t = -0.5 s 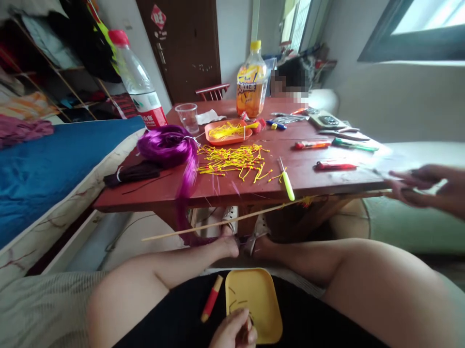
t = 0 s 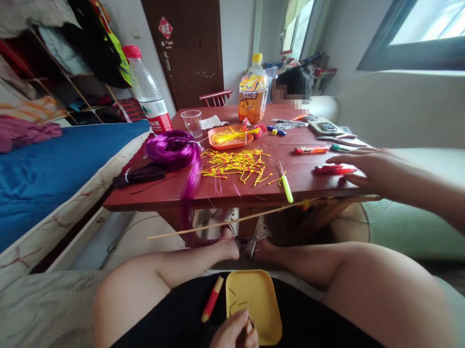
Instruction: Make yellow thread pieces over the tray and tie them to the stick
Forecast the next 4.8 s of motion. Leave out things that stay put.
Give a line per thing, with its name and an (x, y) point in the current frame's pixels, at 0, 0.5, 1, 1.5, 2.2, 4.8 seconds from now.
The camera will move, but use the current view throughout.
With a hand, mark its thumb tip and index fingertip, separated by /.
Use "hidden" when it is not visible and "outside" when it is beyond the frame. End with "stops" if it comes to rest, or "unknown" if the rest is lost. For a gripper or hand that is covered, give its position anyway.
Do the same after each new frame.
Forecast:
red lighter: (335, 170) (310, 236) (266, 347) outside (265, 347) (331, 173)
yellow thread piece with red tip: hidden (250, 323) (253, 332) (254, 334) (253, 330) (244, 305)
left hand: (251, 292)/(256, 297) (246, 310)/(242, 340) (249, 318)/(240, 346) (248, 317)/(241, 347) (248, 316)/(241, 342) (229, 301)/(243, 328)

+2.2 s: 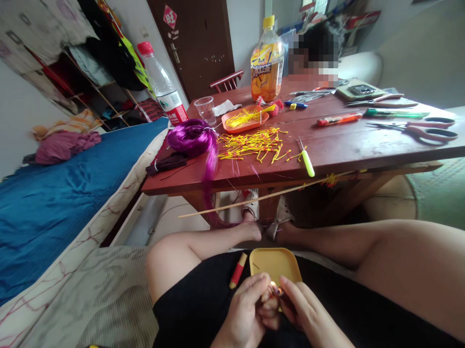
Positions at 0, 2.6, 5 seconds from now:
red lighter: (283, 299) (343, 136) (343, 136)
yellow thread piece with red tip: (273, 288) (264, 270) (179, 225)
left hand: (268, 276)/(263, 297) (250, 265)/(264, 287) (178, 226)/(179, 232)
right hand: (283, 276)/(292, 313) (276, 261)/(284, 273) unknown

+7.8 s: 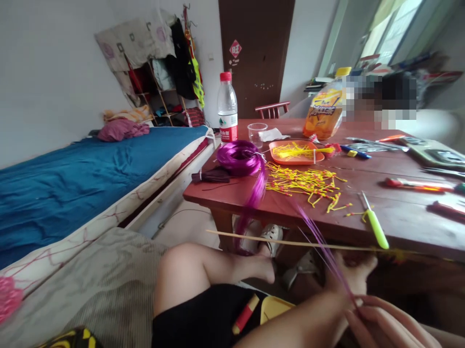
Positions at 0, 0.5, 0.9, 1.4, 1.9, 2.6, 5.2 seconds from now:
yellow square tray: (280, 314) (280, 314) (280, 314) (288, 336) (298, 334) (287, 317) (287, 317)
left hand: (370, 254)/(363, 252) (277, 282)/(280, 275) (261, 249)/(254, 222) (311, 299)/(287, 251) (290, 264)/(291, 280) (280, 262)/(277, 276) (264, 247)/(259, 220)

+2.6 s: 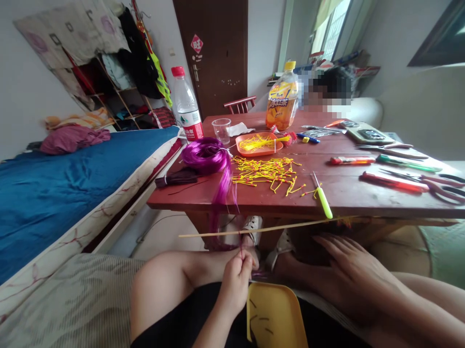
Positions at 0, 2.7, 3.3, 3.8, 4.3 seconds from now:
left hand: (255, 254)/(255, 268) (235, 244)/(229, 218) (231, 247)/(227, 226) (228, 250)/(227, 229) (226, 251)/(226, 231)
right hand: (336, 256)/(315, 238) (292, 270)/(279, 251) (251, 209)/(248, 208) (231, 186)/(229, 187) (232, 182)/(230, 186)

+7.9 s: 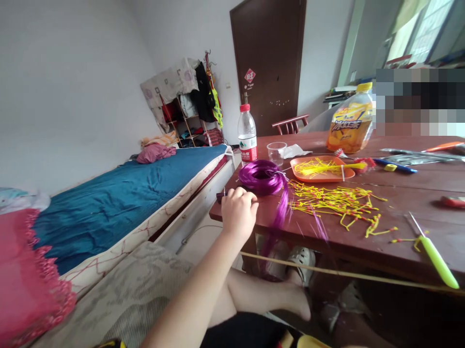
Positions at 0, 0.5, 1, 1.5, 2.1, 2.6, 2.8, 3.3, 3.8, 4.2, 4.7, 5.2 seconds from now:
thin dark tube: hidden (308, 320) outside outside outside outside outside outside outside outside outside outside
left hand: (254, 202)/(259, 204) (308, 305)/(302, 317) outside outside outside outside outside outside outside outside outside outside

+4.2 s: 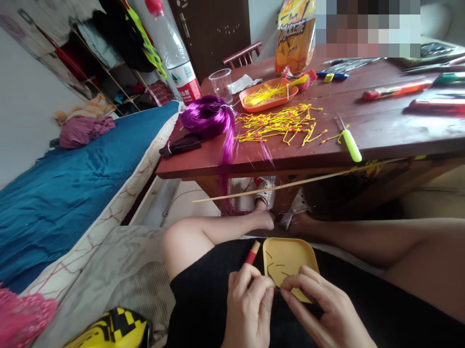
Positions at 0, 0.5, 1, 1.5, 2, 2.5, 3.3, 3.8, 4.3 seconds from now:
left hand: (268, 286)/(275, 296) (266, 288)/(273, 297) (265, 289)/(272, 299) (265, 289)/(273, 302) (269, 290)/(274, 305) (267, 289)/(274, 305) (268, 288)/(276, 306) (269, 288)/(276, 305) (267, 283)/(274, 300)
right hand: (285, 291)/(283, 300) (284, 291)/(283, 300) (279, 291)/(283, 305) (278, 286)/(282, 300) (279, 286)/(284, 301) (278, 287)/(284, 302) (279, 283)/(285, 299) stops

